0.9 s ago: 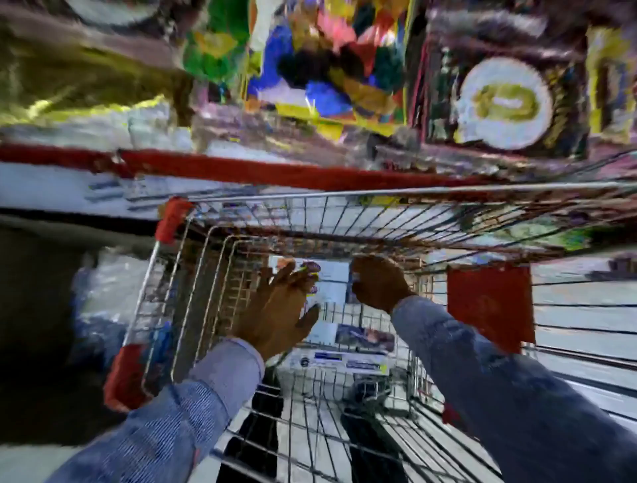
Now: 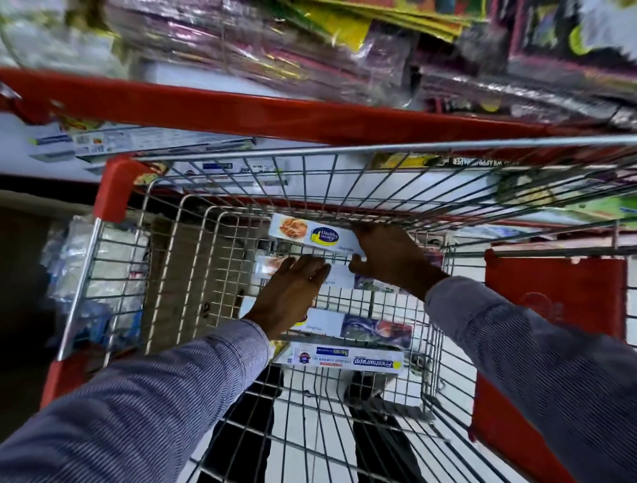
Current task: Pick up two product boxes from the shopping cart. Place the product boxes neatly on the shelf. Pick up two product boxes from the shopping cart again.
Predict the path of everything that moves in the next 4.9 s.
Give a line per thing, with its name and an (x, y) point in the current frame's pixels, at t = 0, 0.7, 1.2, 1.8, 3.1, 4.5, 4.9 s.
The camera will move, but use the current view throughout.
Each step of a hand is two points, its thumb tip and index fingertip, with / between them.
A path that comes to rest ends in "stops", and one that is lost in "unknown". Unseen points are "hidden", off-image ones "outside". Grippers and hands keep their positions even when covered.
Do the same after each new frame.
light blue Healthy Wrapp box: (350, 242) (414, 185) hidden hidden hidden hidden hidden
light blue Healthy Wrapp box: (336, 274) (381, 341) hidden hidden hidden hidden hidden
left hand: (288, 304)/(316, 270) (316, 384)/(358, 297) unknown
right hand: (353, 257)/(356, 223) (411, 256)/(438, 164) unknown

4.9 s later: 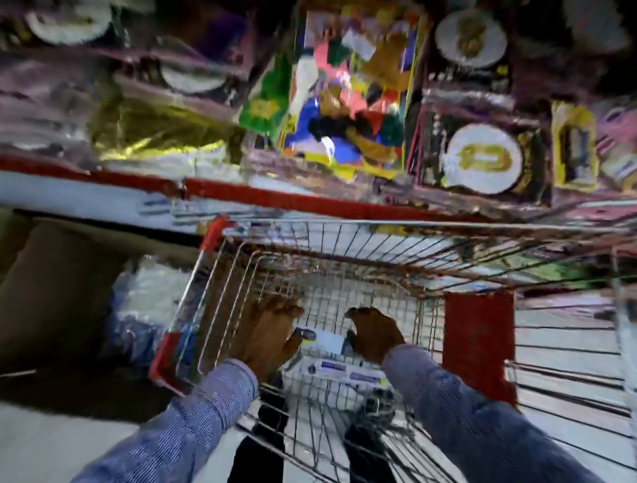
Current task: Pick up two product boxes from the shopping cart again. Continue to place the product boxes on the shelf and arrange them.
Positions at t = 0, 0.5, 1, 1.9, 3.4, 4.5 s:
light blue Healthy Wrapp box: (333, 343) (331, 336) (347, 315) hidden hidden hidden
white Freshwrapp foil box: (332, 371) (316, 367) (328, 367) outside hidden outside
left hand: (301, 331)/(299, 318) (298, 364)/(302, 360) (315, 364)/(323, 352) (518, 44)/outside unknown
right hand: (350, 330)/(349, 307) (338, 351)/(338, 326) (351, 327)/(356, 299) unknown

